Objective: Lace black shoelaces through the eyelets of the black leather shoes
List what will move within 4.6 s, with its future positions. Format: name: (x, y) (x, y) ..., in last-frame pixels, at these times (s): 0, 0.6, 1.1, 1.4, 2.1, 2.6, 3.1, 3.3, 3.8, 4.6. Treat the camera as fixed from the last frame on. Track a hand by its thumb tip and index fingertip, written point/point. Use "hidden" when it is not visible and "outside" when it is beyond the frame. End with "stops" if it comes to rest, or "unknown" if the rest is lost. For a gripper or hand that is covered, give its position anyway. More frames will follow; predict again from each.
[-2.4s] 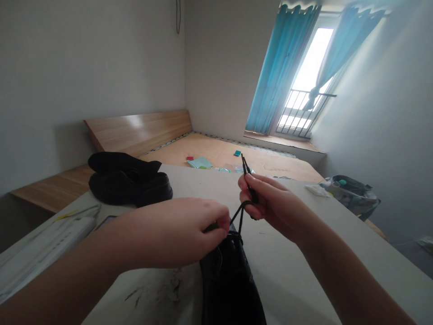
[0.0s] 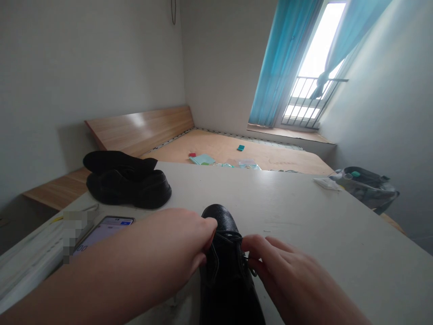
black leather shoe: (227, 266) (224, 270) (226, 273) (231, 281) stops
black shoelace: (230, 238) (230, 238) (234, 240) (243, 245) (224, 230) (246, 213) (232, 225) (233, 227) (232, 230) (228, 218)
left hand: (205, 252)/(201, 259) (226, 269)/(203, 275) (204, 278)/(205, 286) (231, 247)/(226, 268) (248, 169)/(244, 181) (260, 236)/(239, 254) (242, 210)/(236, 227) (243, 213)/(234, 230) (238, 217)/(231, 231) (229, 220)/(242, 220)
right hand: (264, 265)/(245, 265) (246, 276)/(230, 253) (255, 266)/(243, 274) (256, 262)/(253, 279) (232, 215)/(242, 225) (241, 174)/(242, 182) (245, 222)/(264, 240) (243, 231)/(247, 243) (238, 236)/(254, 255) (230, 226)/(235, 246)

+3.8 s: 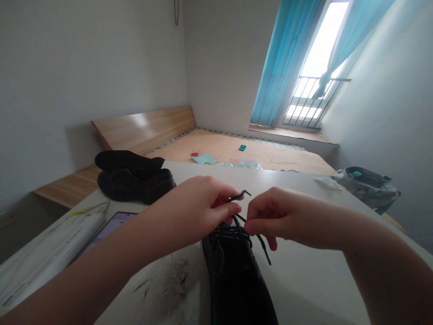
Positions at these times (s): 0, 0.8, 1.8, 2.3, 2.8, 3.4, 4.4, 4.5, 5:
black shoelace: (238, 222) (234, 212) (229, 238) (235, 238) (234, 241) (240, 231) stops
left hand: (244, 210)/(237, 223) (235, 213)/(247, 213) (191, 238)/(198, 240) unknown
right hand: (243, 228)/(258, 244) (235, 220)/(240, 238) (267, 234)/(277, 244) (249, 246)/(255, 251) (266, 258)/(273, 274) (246, 237)/(242, 242) (242, 237)/(241, 238) (242, 237)/(239, 240) (244, 231)/(244, 240)

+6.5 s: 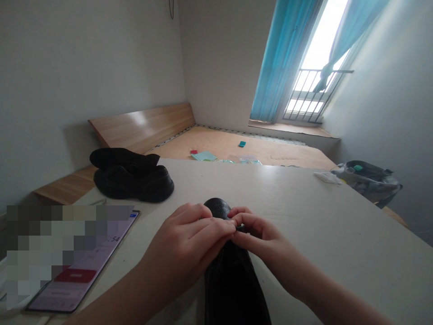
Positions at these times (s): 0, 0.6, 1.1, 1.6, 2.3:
left hand: (227, 231)/(235, 229) (225, 237)/(222, 243) (224, 238)/(215, 244) (227, 246)/(222, 254) (223, 240)/(216, 249)
right hand: (230, 233)/(229, 234) (239, 221)/(237, 228) (234, 230)/(239, 238) (239, 225)/(243, 238) (237, 227)/(254, 237)

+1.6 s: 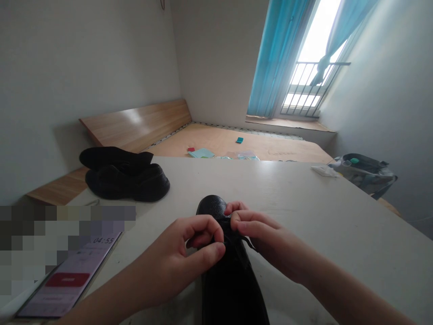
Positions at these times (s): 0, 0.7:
right hand: (234, 223)/(239, 236) (232, 225)/(250, 234)

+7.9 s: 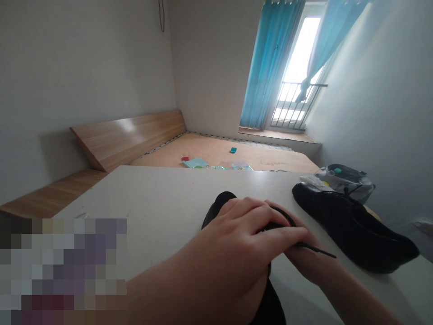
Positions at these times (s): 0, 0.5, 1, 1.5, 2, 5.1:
black leather shoe: (211, 221) (221, 289) (218, 291) (232, 280) (232, 276) (226, 297)
black insole: (267, 293) (267, 293) (241, 262) (265, 243) (255, 242) hidden
black shoelace: (291, 227) (284, 236) (281, 241) stops
left hand: (260, 252)/(313, 239) (219, 253)/(220, 250) (218, 238)/(216, 251) (219, 260)/(220, 250) (217, 229)/(224, 232) (201, 247)/(236, 231)
right hand: (268, 240)/(257, 206) (259, 214)/(268, 218) (243, 226)/(245, 230) (249, 211)/(252, 211) (245, 235)/(246, 231) unknown

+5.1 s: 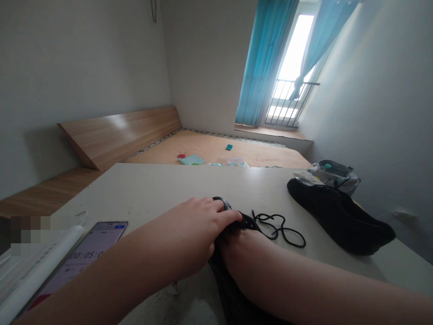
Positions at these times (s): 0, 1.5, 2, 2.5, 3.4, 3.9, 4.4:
black leather shoe: (233, 280) (252, 282) (253, 286) (246, 268) (256, 262) (243, 252) (236, 266)
black shoelace: (277, 229) (277, 229) (277, 229) (277, 229) (277, 229) (262, 221) (261, 187)
left hand: (208, 238)/(240, 223) (209, 243)/(245, 226) (208, 243)/(243, 226) (212, 241)/(245, 227) (267, 278)/(251, 264) (249, 304)/(245, 303) (247, 186)/(257, 188)

